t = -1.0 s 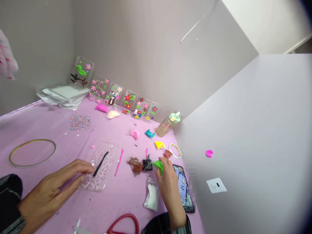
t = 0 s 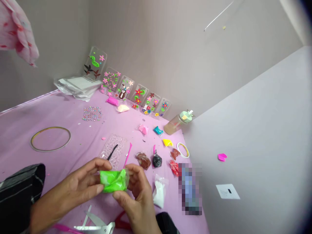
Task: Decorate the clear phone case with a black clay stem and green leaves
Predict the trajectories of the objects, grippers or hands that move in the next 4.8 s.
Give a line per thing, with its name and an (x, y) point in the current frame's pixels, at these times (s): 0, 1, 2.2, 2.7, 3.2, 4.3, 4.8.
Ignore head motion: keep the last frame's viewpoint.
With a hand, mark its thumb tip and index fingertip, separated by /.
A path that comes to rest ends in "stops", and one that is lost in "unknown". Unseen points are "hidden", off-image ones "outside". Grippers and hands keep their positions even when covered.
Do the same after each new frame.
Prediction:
bag of green clay: (114, 181) (111, 191) (109, 191) (114, 188) (110, 190) (119, 214) (127, 216)
small piece of green clay: hidden hidden hidden hidden hidden (103, 198) (98, 190)
left hand: (105, 185)/(107, 173) (104, 188)/(105, 195) (104, 183)/(102, 190) (98, 185)/(110, 188) unknown
right hand: (110, 193)/(122, 171) (112, 194)/(105, 184) (105, 196)/(109, 186) (112, 190)/(111, 190) (105, 192)/(109, 193) (100, 196)/(107, 206) (117, 190)/(119, 211)

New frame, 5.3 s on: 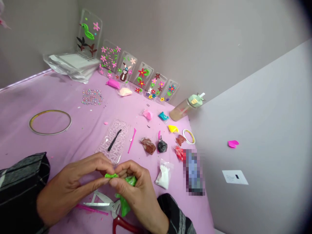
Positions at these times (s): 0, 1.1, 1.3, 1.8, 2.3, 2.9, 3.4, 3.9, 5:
bag of green clay: (126, 196) (134, 205) (131, 206) (122, 204) (126, 217) (128, 206) stops
small piece of green clay: (111, 175) (109, 172) (111, 173) (109, 177) (107, 163) (107, 159) (102, 165) (104, 161) (103, 155)
left hand: (109, 174)/(111, 177) (107, 165)/(109, 173) (108, 172)/(112, 167) (108, 176)/(114, 179) (107, 164)/(108, 169) (106, 162)/(117, 161) (108, 164)/(101, 170) (108, 162)/(106, 164) (106, 159)/(103, 157)
right hand: (99, 186)/(113, 177) (127, 172)/(124, 186) (116, 176)/(119, 178) (105, 179)/(108, 182) (98, 198)/(108, 200) (115, 172)/(115, 186) stops

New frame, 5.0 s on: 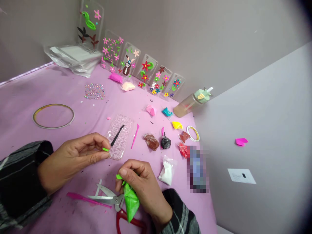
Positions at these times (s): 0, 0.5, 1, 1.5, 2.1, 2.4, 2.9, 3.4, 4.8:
bag of green clay: (131, 201) (130, 197) (134, 170) (140, 161) (140, 159) (140, 159) (139, 162) (137, 159) hidden
small piece of green clay: (106, 150) (111, 140) (116, 130) (117, 133) (117, 135) (116, 135) (116, 135) (117, 134) (116, 132)
left hand: (109, 153)/(106, 152) (112, 141)/(112, 137) (116, 129)/(114, 129) (112, 129)/(115, 132) (114, 131)/(114, 133) (115, 131)/(114, 133) (115, 131)/(114, 132) (117, 129)/(115, 132) (115, 127)/(115, 128)
right hand: (117, 167)/(118, 181) (117, 165)/(117, 181) (127, 155)/(125, 171) (129, 153)/(127, 167) (130, 148)/(126, 165) (130, 148)/(126, 166) (130, 152)/(123, 170) (123, 151)/(117, 159) (115, 144)/(115, 151)

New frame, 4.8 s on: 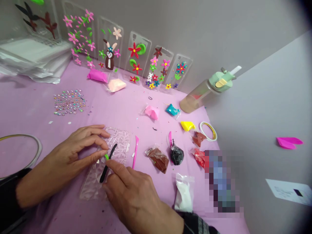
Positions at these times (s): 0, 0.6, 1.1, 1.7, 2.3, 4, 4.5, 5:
left hand: (103, 150)/(106, 149) (99, 153)/(106, 151) (101, 154)/(108, 155) (101, 154)/(108, 154) (104, 158)/(107, 159) unknown

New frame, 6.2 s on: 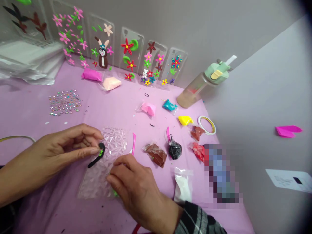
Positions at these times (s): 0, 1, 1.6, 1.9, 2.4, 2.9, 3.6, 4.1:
bag of green clay: (117, 193) outside stops
black clay stem: (98, 157) (77, 201) (77, 201) (77, 201) (91, 161) (98, 155) (63, 181) hidden
small piece of green clay: (101, 153) outside (102, 227) (101, 217) (101, 207) (96, 197) (38, 212) (69, 158)
left hand: (96, 148)/(98, 140) (101, 219)/(110, 194) (107, 203)/(105, 188) (96, 216)/(90, 199) (103, 197)/(107, 184) (106, 187)/(108, 188) (57, 195)/(70, 176) (43, 154)/(36, 168)
right hand: (105, 177)/(107, 181) (129, 179)/(119, 181) (117, 201)/(111, 199) (117, 166)/(123, 181) (112, 138)/(102, 138) (113, 145)/(108, 141) (104, 144)/(97, 147) (50, 213)/(18, 233)

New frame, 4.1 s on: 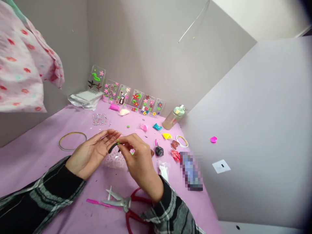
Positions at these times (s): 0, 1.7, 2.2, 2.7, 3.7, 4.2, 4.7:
left hand: (108, 132)/(113, 132) (105, 128)/(115, 124) (117, 128)/(129, 128) (101, 127)/(127, 126) (113, 132)/(124, 123) (92, 121)/(117, 122) (84, 129)/(103, 130)
right hand: (119, 142)/(113, 144) (78, 147)/(91, 126) (40, 167)/(64, 124) (94, 125)/(109, 105) (84, 136)/(97, 115) (78, 148)/(96, 122) (46, 177)/(77, 131)

